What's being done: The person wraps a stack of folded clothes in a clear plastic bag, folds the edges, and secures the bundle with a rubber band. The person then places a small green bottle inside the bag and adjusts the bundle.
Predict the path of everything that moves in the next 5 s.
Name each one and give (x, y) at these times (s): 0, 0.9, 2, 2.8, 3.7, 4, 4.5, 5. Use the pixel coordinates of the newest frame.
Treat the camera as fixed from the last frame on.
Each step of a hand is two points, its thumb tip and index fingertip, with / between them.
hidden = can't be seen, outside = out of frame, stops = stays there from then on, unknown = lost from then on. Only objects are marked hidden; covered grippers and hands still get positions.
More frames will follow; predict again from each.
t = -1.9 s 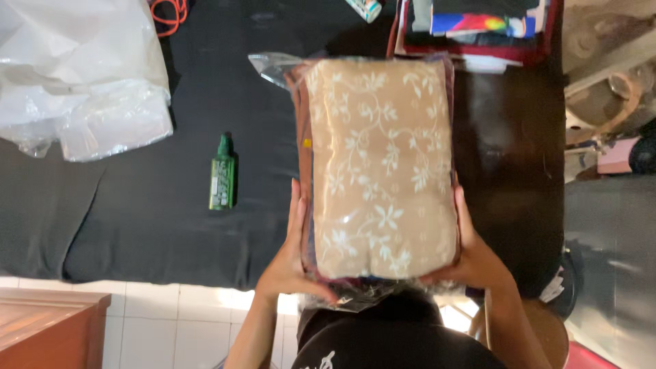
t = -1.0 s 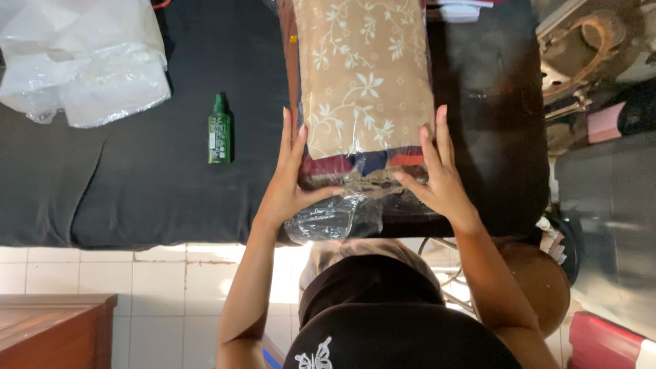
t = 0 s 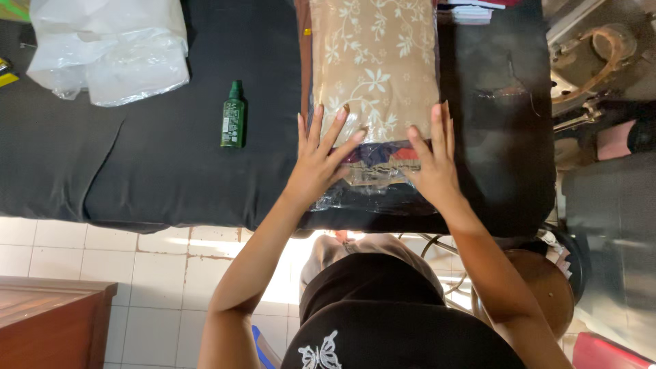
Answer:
clear plastic bag of folded clothes: (371, 80) (375, 75) (378, 55) (381, 53) (378, 80) (397, 100) stops
small green spray bottle: (234, 118) (234, 118) (234, 118) (234, 118) (234, 118) (234, 118) (234, 118) (262, 146)
left hand: (352, 172)/(362, 131) (320, 165)/(304, 152) (325, 156)/(296, 119) (357, 164)/(335, 69) (340, 189)/(314, 123) (333, 240)/(318, 181) (284, 230)/(267, 200) (261, 252)/(244, 232)
right hand: (393, 166)/(411, 129) (427, 152)/(454, 131) (426, 147)/(452, 109) (405, 135)/(465, 47) (413, 159)/(453, 106) (393, 225)/(403, 187) (346, 203)/(340, 189) (263, 167)/(261, 144)

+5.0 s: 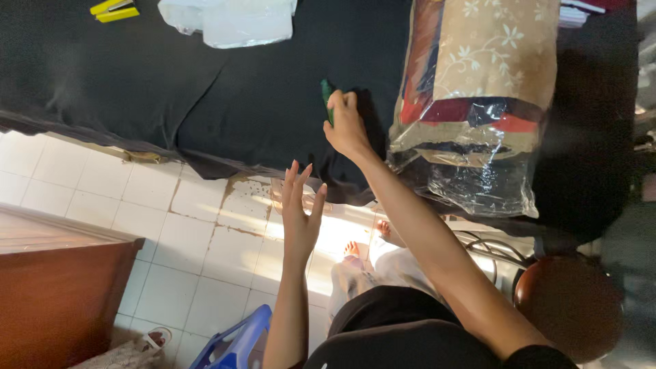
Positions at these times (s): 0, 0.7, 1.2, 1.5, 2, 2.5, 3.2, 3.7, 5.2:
clear plastic bag of folded clothes: (480, 70) (480, 70) (480, 70) (480, 70) (480, 70) (474, 83) (487, 76) (487, 73) (570, 176)
small green spray bottle: (330, 104) (446, 218) (468, 223) (452, 236) (470, 247) (463, 208) (456, 167) (485, 207) (240, 80)
left hand: (324, 190)/(311, 168) (428, 189)/(440, 178) (445, 201)/(456, 191) (448, 199)/(457, 191) (452, 203)/(459, 177) (461, 193)/(487, 180) (444, 198)/(462, 184) (424, 197)/(442, 172) (213, 99)/(200, 55)
right hand: (326, 124)/(330, 101) (422, 233)/(442, 190) (444, 228)/(476, 193) (441, 238)/(461, 196) (452, 240)/(477, 199) (451, 189)/(467, 175) (436, 167)/(468, 151) (470, 203)/(493, 179) (310, 132)/(314, 93)

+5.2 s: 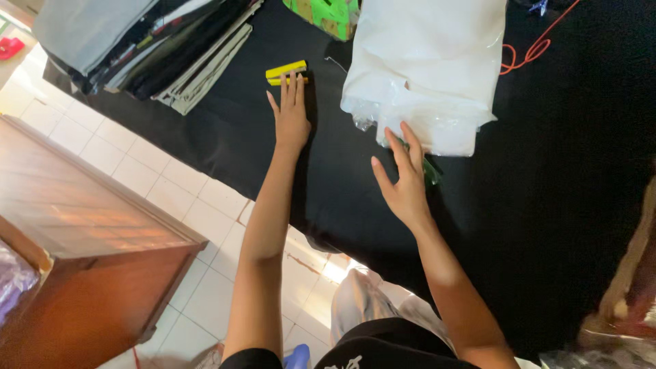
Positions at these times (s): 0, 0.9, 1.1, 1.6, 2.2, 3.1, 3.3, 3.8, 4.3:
clear plastic bag of folded clothes: (633, 277) (633, 277) (633, 277) (546, 189) (558, 210) (547, 195) (543, 195) (545, 197) (547, 199)
yellow stapler: (287, 73) (424, 189) (417, 173) (387, 169) stops
left hand: (297, 114)/(298, 76) (432, 196)/(426, 179) (422, 189)/(413, 154) (409, 264)/(452, 242) (400, 261)/(421, 262) (470, 255)/(497, 254) (471, 264)/(499, 257) (471, 290)/(498, 258) (452, 268)/(482, 259)
right hand: (374, 163)/(387, 131) (430, 213)/(453, 183) (440, 256)/(452, 227) (563, 310)/(598, 291) (572, 328)/(586, 319) (526, 293)/(522, 278) (510, 285)/(512, 269) (511, 275)/(509, 263) (522, 289)/(524, 285)

